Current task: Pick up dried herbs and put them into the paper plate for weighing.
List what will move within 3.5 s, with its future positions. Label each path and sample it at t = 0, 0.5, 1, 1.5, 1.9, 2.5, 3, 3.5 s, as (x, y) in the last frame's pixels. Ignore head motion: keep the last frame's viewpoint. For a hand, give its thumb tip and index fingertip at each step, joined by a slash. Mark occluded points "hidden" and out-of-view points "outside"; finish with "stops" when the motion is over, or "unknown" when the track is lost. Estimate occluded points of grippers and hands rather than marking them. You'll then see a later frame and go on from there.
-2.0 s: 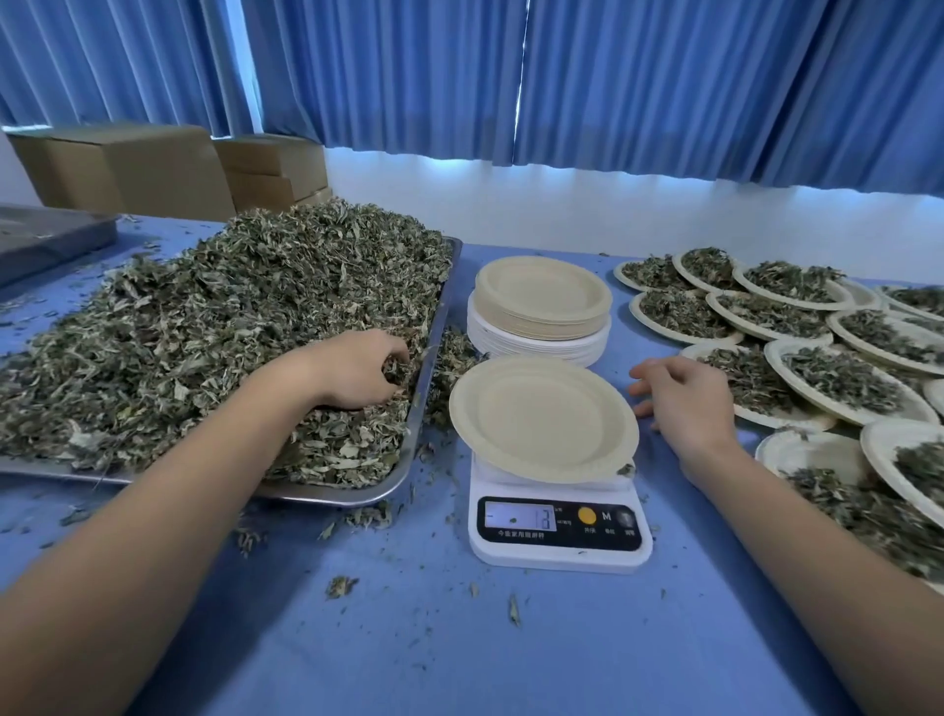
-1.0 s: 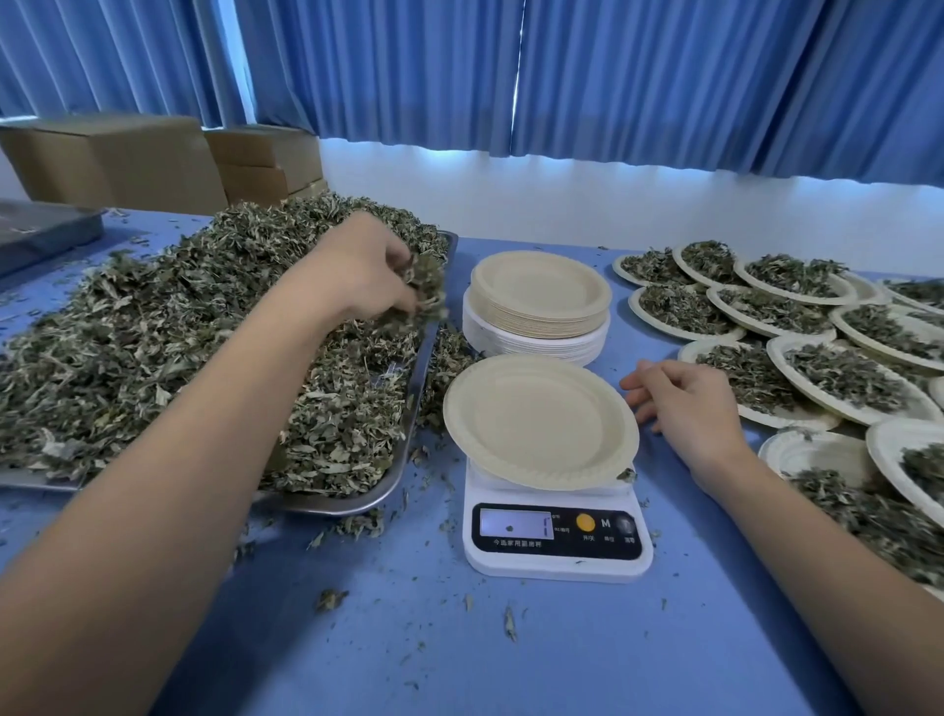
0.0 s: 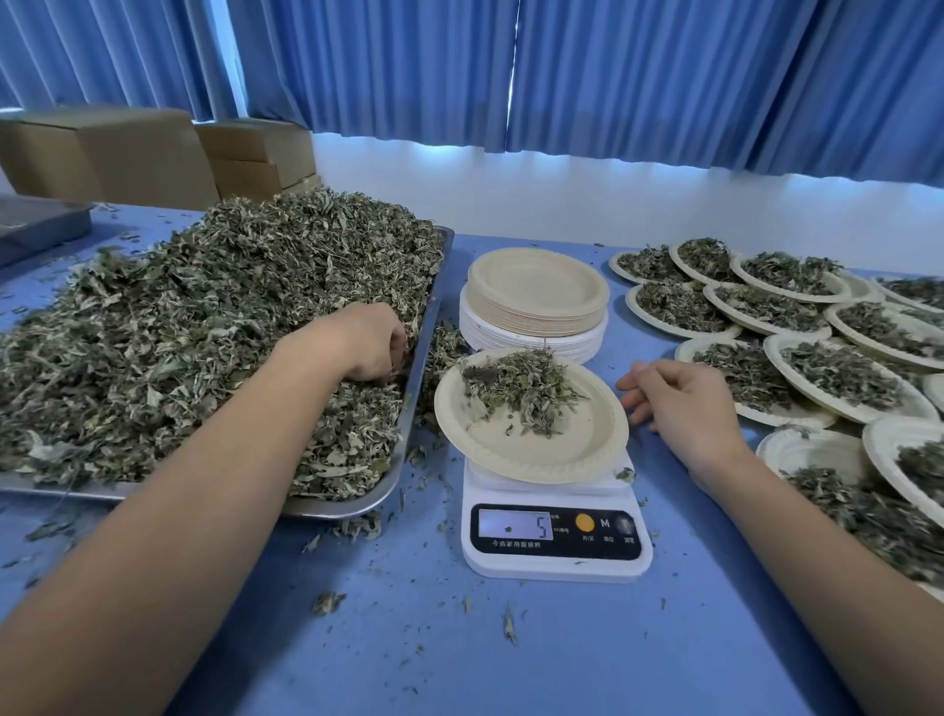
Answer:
small pinch of dried herbs: hidden hidden (387, 323) (392, 284) (383, 286) (528, 408) stops
left hand: (377, 372)/(398, 366) (393, 380)/(410, 341) (394, 345)/(391, 315) (406, 301)/(406, 277) (397, 299)/(387, 269) (514, 337)/(522, 307) (389, 340)/(397, 320) (408, 351)/(417, 333)

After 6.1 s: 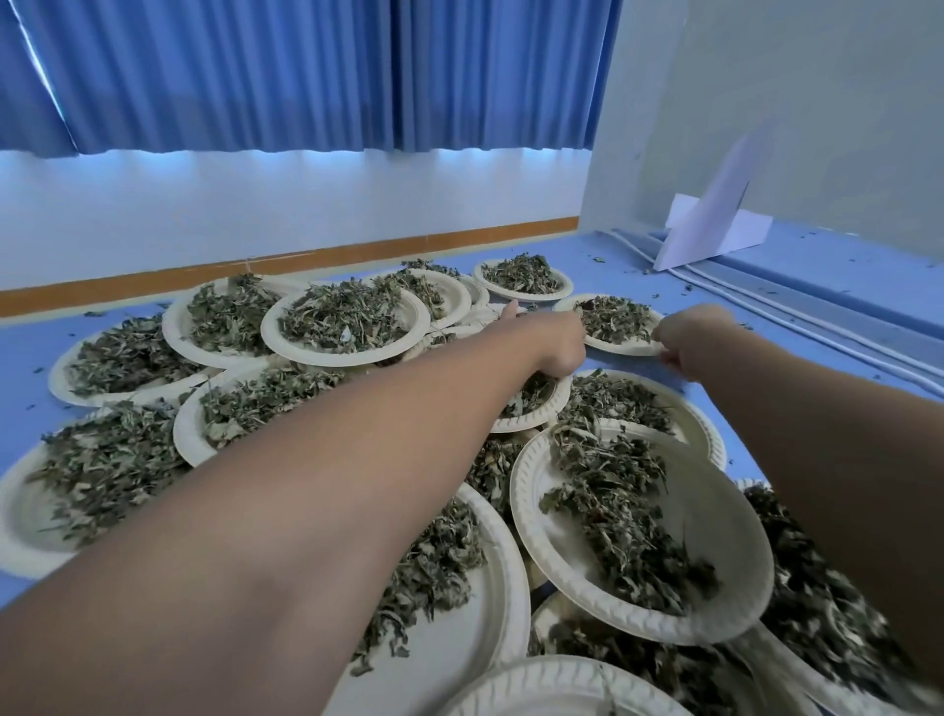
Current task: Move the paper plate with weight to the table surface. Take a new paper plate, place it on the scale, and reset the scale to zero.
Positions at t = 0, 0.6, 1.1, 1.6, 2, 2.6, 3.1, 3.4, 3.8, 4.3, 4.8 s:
beige paper plate: (612, 326) (603, 347) (603, 347) hidden hidden hidden hidden hidden hidden hidden hidden
handful of dried herbs: (614, 317) (601, 332) (601, 332) hidden hidden hidden hidden hidden hidden hidden hidden
left hand: (563, 340)/(569, 351) (344, 325)/(403, 312) unknown
right hand: (658, 341)/(665, 336) (406, 293)/(388, 306) unknown

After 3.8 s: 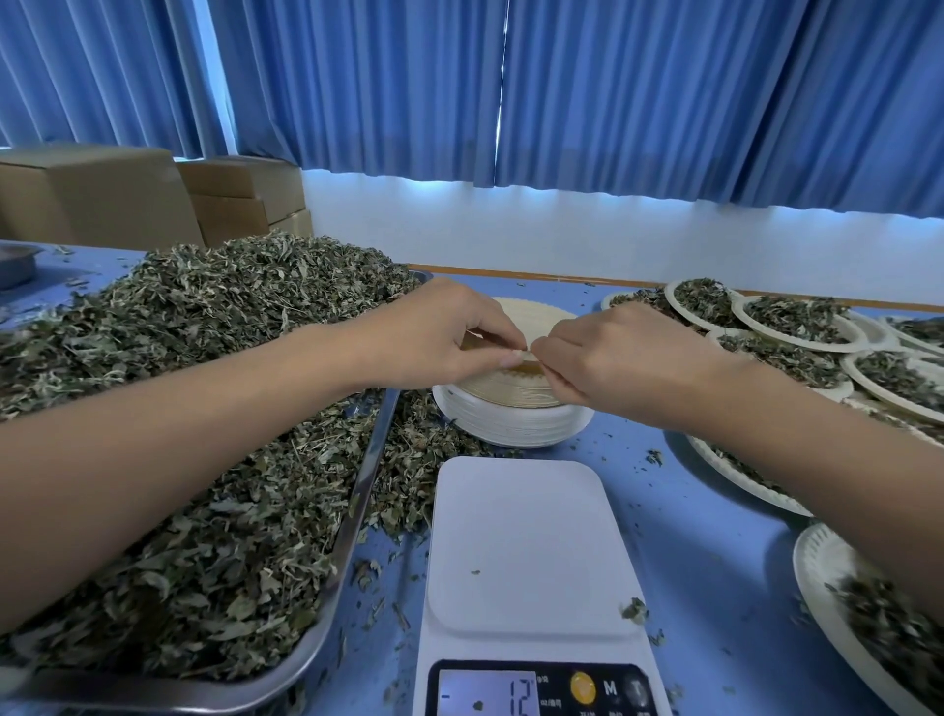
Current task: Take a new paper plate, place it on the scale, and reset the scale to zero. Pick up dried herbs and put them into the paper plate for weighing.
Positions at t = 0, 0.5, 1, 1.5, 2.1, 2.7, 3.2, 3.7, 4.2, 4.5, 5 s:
beige paper plate: (519, 326) (520, 333) (520, 333) (522, 327) (549, 289) (541, 541) (529, 558) stops
handful of dried herbs: hidden hidden hidden hidden hidden hidden hidden (357, 437) (357, 353) (358, 353) (367, 310)
left hand: (512, 354)/(524, 351) (500, 370)/(513, 363) (502, 371)/(518, 366) (513, 361)/(524, 359) (513, 313)/(523, 310) (361, 403)/(363, 393) (359, 451)/(366, 422) (329, 467)/(359, 407) (360, 389)/(355, 327) (360, 391)/(355, 327) (361, 337)/(365, 280)
right hand: (567, 352)/(580, 362) (532, 370)/(516, 373) (529, 370)/(540, 382) (567, 363)/(567, 364) (637, 257)/(658, 243) (600, 445)/(619, 498) (634, 428)/(619, 474) (632, 434)/(618, 487) (632, 437)/(619, 488) (631, 434)/(619, 489) (634, 437)/(624, 495)

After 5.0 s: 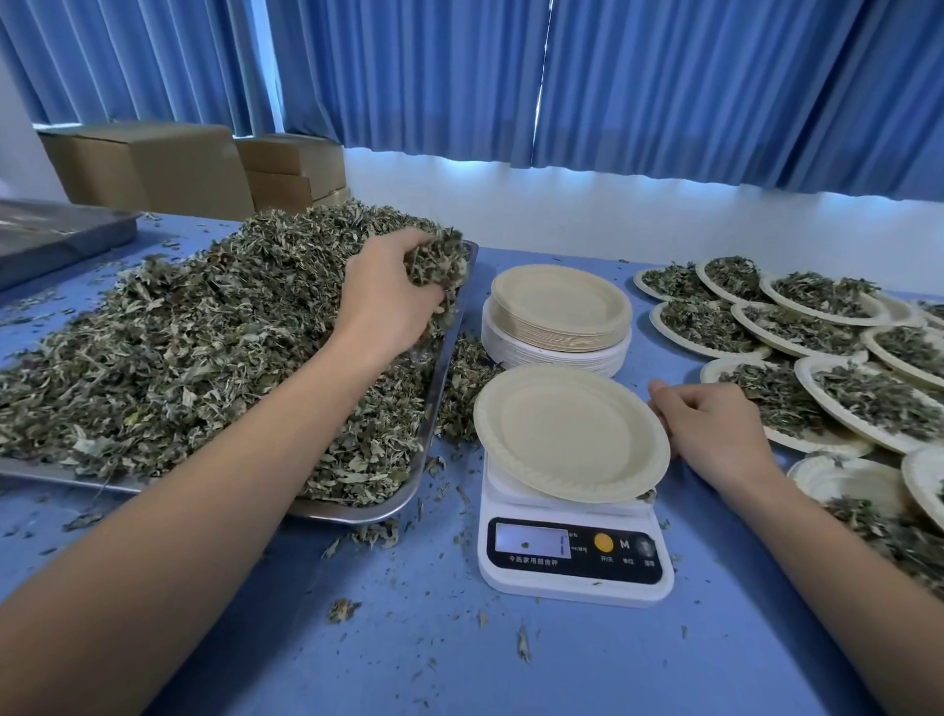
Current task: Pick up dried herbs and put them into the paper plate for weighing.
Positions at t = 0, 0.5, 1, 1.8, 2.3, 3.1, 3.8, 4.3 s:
beige paper plate: (571, 433) (571, 433) (571, 433) (571, 433) (571, 433) (571, 433) (571, 433) (617, 399)
handful of dried herbs: (435, 264) (552, 357) (554, 404) (554, 404) (554, 404) (554, 404) (554, 404) (592, 372)
left hand: (433, 284)/(438, 238) (582, 380)/(579, 344) (566, 332)/(567, 319) (434, 340)/(446, 332) (458, 351)/(456, 339) (506, 354)/(501, 348) (499, 344)/(499, 348) (524, 342)/(529, 348)
right hand: (655, 379)/(644, 424) (654, 380)/(646, 424) (653, 383)/(640, 418) (656, 345)/(643, 347) (565, 396)/(562, 369) (615, 381)/(622, 403) (640, 374)/(641, 399) (666, 363)/(671, 380)

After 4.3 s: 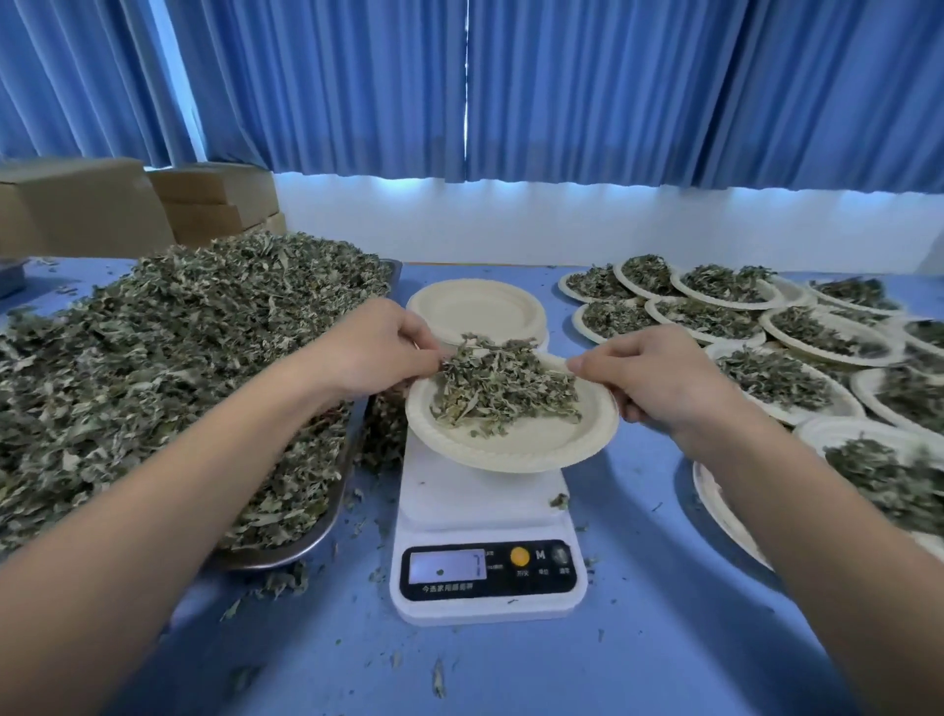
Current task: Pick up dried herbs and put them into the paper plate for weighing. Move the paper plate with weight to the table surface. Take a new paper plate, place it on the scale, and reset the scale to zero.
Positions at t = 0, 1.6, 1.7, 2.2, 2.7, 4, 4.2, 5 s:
beige paper plate: (512, 412) outside outside outside outside hidden hidden hidden
handful of dried herbs: (501, 384) outside outside outside outside hidden hidden hidden
left hand: (434, 361)/(439, 367) outside outside outside (660, 267)/(648, 288) (465, 324)/(471, 331) (464, 314)/(474, 319) (461, 331)/(462, 343)
right hand: (570, 367)/(577, 383) outside outside outside (677, 257)/(667, 260) (515, 321)/(496, 330) (520, 317)/(514, 326) (481, 327)/(470, 335)

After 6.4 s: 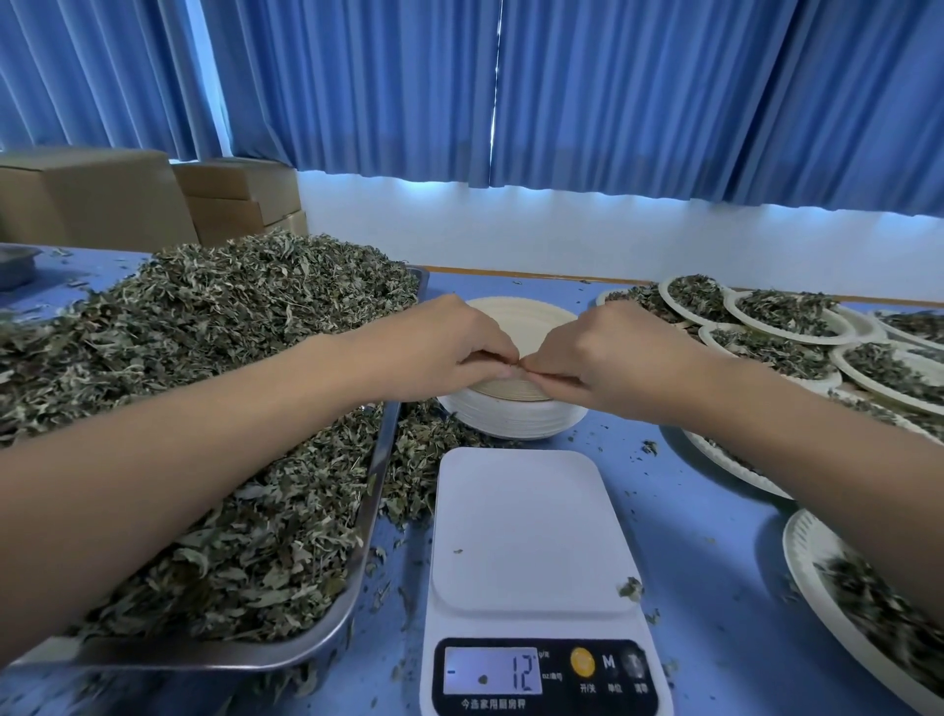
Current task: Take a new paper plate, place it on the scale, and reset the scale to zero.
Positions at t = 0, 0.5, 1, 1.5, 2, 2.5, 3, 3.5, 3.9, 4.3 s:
beige paper plate: (513, 332) (517, 326) (519, 335) (517, 335) (518, 334) (521, 323) (517, 329) (517, 329) (519, 320) (536, 274)
left hand: (511, 364)/(517, 371) (508, 347)/(518, 352) (508, 368)/(521, 365) (507, 380)/(518, 370) (509, 383)/(519, 363) (505, 360)/(513, 342) (504, 367)/(513, 353) (503, 370)/(512, 357) (519, 347)/(521, 343) (523, 285)/(512, 291)
right hand: (526, 358)/(556, 380) (581, 329)/(581, 346) (533, 370)/(523, 372) (527, 387)/(526, 379) (529, 383)/(526, 371) (534, 356)/(530, 348) (532, 359)/(529, 367) (530, 363)/(533, 376) (553, 319)/(582, 346) (556, 285)/(571, 278)

